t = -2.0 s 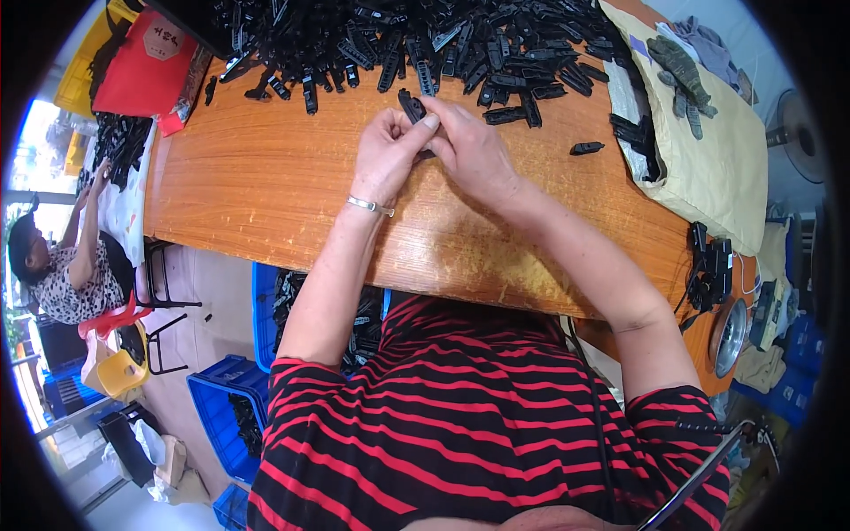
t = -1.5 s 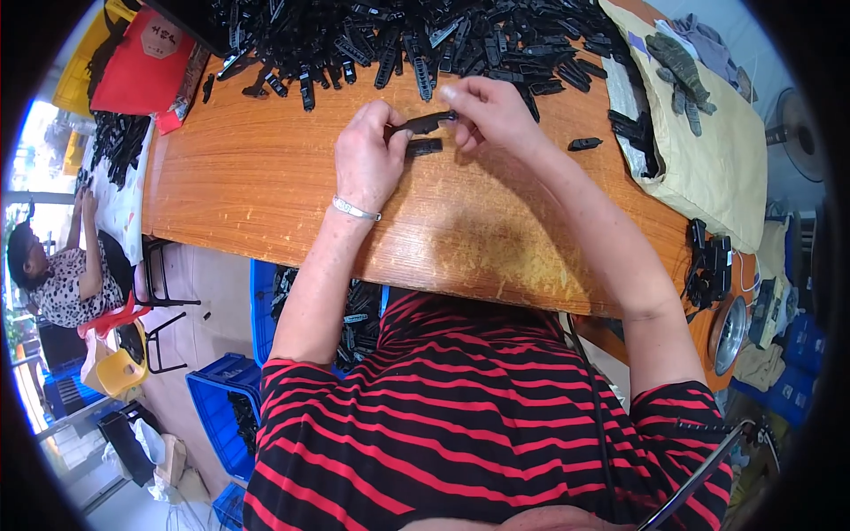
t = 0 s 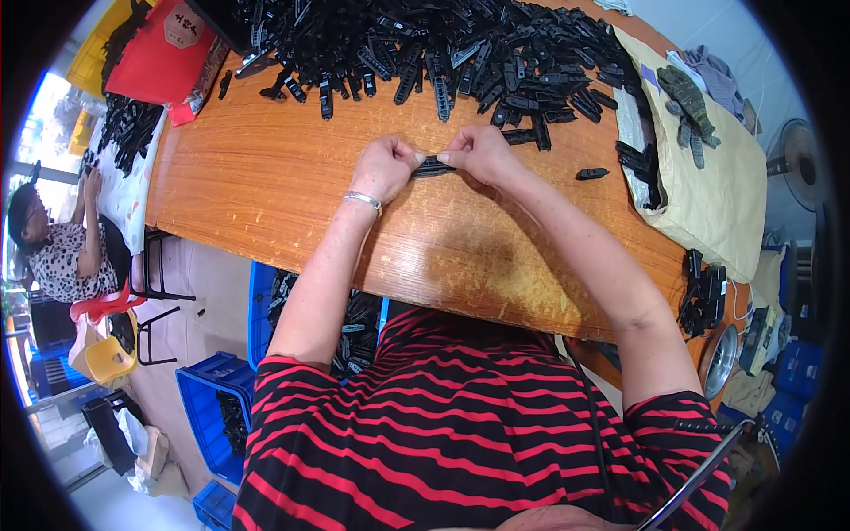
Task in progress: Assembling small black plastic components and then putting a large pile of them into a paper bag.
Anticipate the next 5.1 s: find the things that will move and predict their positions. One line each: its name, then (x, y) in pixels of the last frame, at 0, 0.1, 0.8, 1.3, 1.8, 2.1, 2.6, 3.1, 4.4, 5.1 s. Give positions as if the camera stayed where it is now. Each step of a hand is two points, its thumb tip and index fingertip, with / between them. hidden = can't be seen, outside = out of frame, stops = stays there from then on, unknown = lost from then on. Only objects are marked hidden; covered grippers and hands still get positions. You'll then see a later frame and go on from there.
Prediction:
long black plastic clip piece: (432, 162) (433, 165) (409, 217) hidden hidden hidden hidden hidden hidden hidden
short black plastic clip base: (432, 171) (432, 173) (413, 221) hidden hidden hidden hidden hidden hidden hidden
long black plastic clip piece: (441, 100) (441, 100) (441, 100) (441, 100) (437, 113) (440, 152) (444, 164) (444, 168) hidden hidden
short black plastic clip base: (518, 137) (518, 137) (518, 137) (494, 145) (442, 172) (442, 172) (442, 174) (443, 178) hidden hidden
left hand: (421, 157)/(409, 161) (422, 162)/(406, 164) (400, 234)/(390, 232) (408, 142)/(398, 128) (434, 131)/(424, 100) (428, 146)/(428, 120) (434, 151)/(425, 154) (432, 159)/(419, 161) (444, 103)/(443, 77) (427, 133)/(441, 109)
right hand: (439, 159)/(454, 158) (441, 162)/(458, 158) (455, 188)/(463, 179) (501, 155)/(505, 141) (453, 149)/(459, 130) (455, 144)/(460, 140) (458, 164)/(464, 174) (455, 168)/(471, 172) (511, 124)/(494, 97) (475, 157)/(471, 134)

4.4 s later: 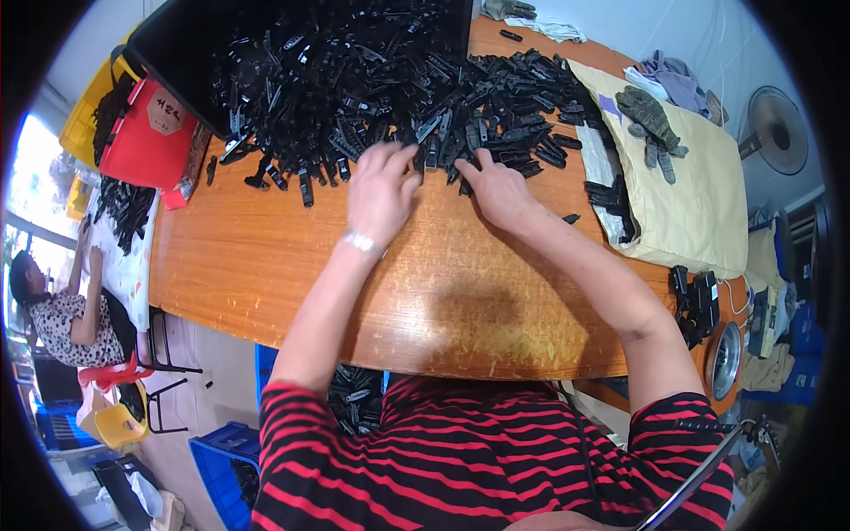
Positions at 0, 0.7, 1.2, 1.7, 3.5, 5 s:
long black plastic clip piece: hidden hidden (375, 247) (375, 247) (404, 279) hidden
short black plastic clip base: hidden hidden (437, 229) (410, 283) (405, 286) hidden
left hand: (415, 178)/(411, 153) (404, 208)/(414, 183) (359, 218)/(357, 201) (353, 236)/(347, 227) (392, 270)/(383, 274) (330, 277)/(311, 270)
right hand: (483, 186)/(463, 162) (451, 224)/(445, 203) (441, 237)/(439, 220) (414, 279)/(419, 274) (409, 276)/(427, 268) (395, 265)/(399, 256)

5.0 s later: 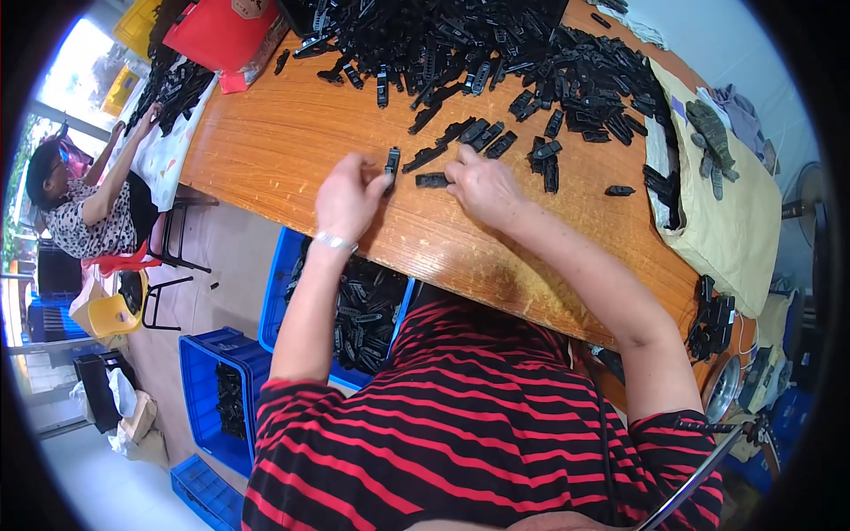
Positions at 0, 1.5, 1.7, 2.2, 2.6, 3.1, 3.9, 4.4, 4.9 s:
long black plastic clip piece: (390, 170) (427, 226) (425, 226) (425, 224) hidden hidden hidden hidden hidden
short black plastic clip base: (433, 181) (431, 231) (429, 234) (427, 230) hidden hidden hidden hidden hidden
long black plastic clip piece: (425, 158) (425, 158) (425, 158) (425, 158) (425, 158) (437, 160) (449, 188) stops
short black plastic clip base: (501, 145) (501, 145) (501, 145) (501, 145) (498, 150) (448, 196) stops
left hand: (385, 181)/(367, 171) (412, 224)/(406, 229) (409, 225)/(402, 232) (404, 225)/(395, 229) (369, 210)/(362, 206) (418, 174)/(411, 171) (431, 185)/(425, 187) (433, 194)/(424, 197) (437, 192)/(419, 186)
right hand: (452, 187)/(458, 179) (437, 207)/(445, 212) (434, 216)/(445, 218) (440, 220)/(454, 216) (503, 161)/(506, 150) (467, 201)/(468, 195) (459, 178)/(463, 183) (460, 183)/(470, 186) (465, 185)/(470, 186)

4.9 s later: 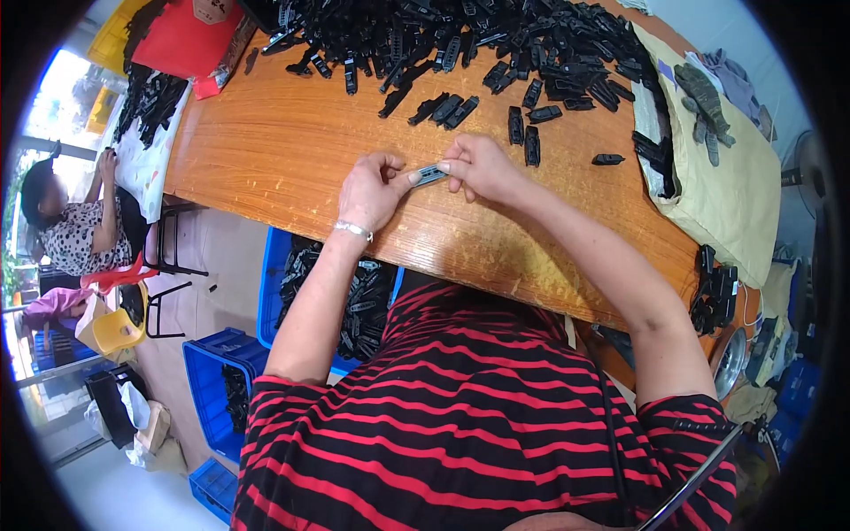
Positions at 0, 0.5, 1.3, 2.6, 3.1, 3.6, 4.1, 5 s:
long black plastic clip piece: (428, 109) (428, 109) (435, 118) (438, 125) (436, 139) (437, 144) (436, 138) (448, 184)
short black plastic clip base: (461, 113) (461, 117) (461, 148) (438, 145) (435, 148) (437, 151) (436, 146) (448, 189)
left hand: (413, 176)/(395, 171) (318, 244)/(313, 239) (448, 119)/(445, 109) (420, 130)/(417, 129) (424, 134)/(417, 136) (425, 138)/(414, 142) (422, 134)/(410, 132) (435, 195)/(433, 178)
right hand: (442, 166)/(448, 166) (472, 130)/(472, 120) (466, 155)/(466, 133) (454, 122)/(450, 120) (445, 131)/(451, 131) (449, 136)/(455, 136) (452, 134)/(456, 136) (452, 198)/(457, 177)

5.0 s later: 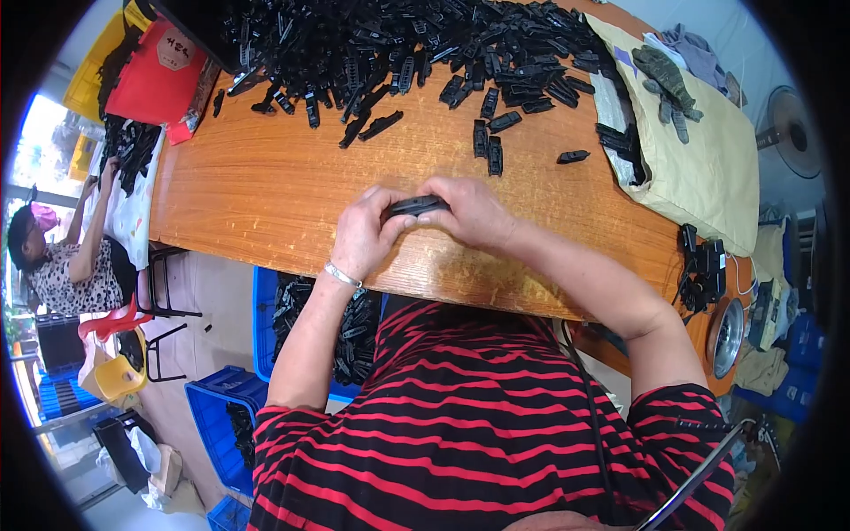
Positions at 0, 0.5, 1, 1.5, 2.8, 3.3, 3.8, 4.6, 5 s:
long black plastic clip piece: (416, 204) (356, 207) hidden hidden (321, 207) stops
short black plastic clip base: (417, 210) (359, 212) hidden hidden hidden hidden hidden hidden hidden
long black plastic clip piece: (381, 126) (381, 126) (388, 119) (406, 152) (396, 205) stops
short black plastic clip base: (494, 157) (487, 163) (400, 165) (408, 162) hidden hidden hidden hidden hidden
long black plastic clip piece: hidden hidden hidden hidden (353, 129) (383, 132) (415, 138) (415, 151) (419, 168)
short black plastic clip base: (481, 138) (481, 138) (481, 138) hidden (469, 140) (410, 157) (412, 155) (416, 160) (419, 172)
left hand: (405, 217)/(401, 201) (352, 199)/(345, 189) (376, 136)/(365, 138) (392, 141)/(389, 143) (356, 140)/(345, 134) (376, 138)/(368, 134) (402, 125)/(394, 118) (408, 144)/(396, 150) (407, 155)/(390, 136)
right hand: (421, 218)/(424, 196) (499, 164)/(491, 152) (408, 160)/(410, 144) (419, 141)/(421, 149) (476, 140)/(470, 128) (407, 143)/(413, 110) (416, 138)/(413, 141) (419, 152)/(438, 148) (422, 170)/(444, 162)

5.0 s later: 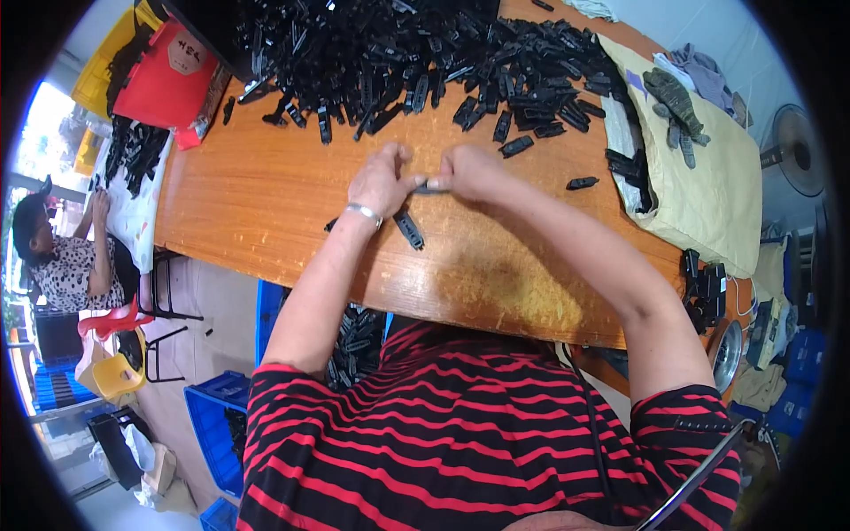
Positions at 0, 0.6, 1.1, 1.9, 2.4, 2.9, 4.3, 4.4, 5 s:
long black plastic clip piece: (428, 187) (417, 211) stops
long black plastic clip piece: hidden (390, 121) (419, 132) (428, 156) (426, 160) (426, 189) (430, 203) stops
short black plastic clip base: hidden (461, 132) (430, 166) (430, 165) (427, 168) (426, 193) hidden hidden hidden
long black plastic clip piece: hidden hidden (380, 126) (380, 126) (380, 126) (380, 126) (401, 133) (402, 134) (442, 156)
left hand: (416, 173)/(400, 153) (384, 131)/(376, 124) (414, 141)/(412, 144) (420, 146)/(409, 153) (419, 154)/(406, 161) (417, 167)/(401, 170) (397, 131)/(393, 132) (400, 131)/(394, 131) (425, 142)/(421, 141)
right hand: (431, 189)/(453, 181) (468, 135)/(468, 122) (422, 151)/(426, 135) (431, 152)/(452, 158) (428, 158)/(453, 162) (437, 185)/(461, 185) (432, 136)/(438, 135) (432, 134)/(436, 134) (453, 151)/(459, 162)

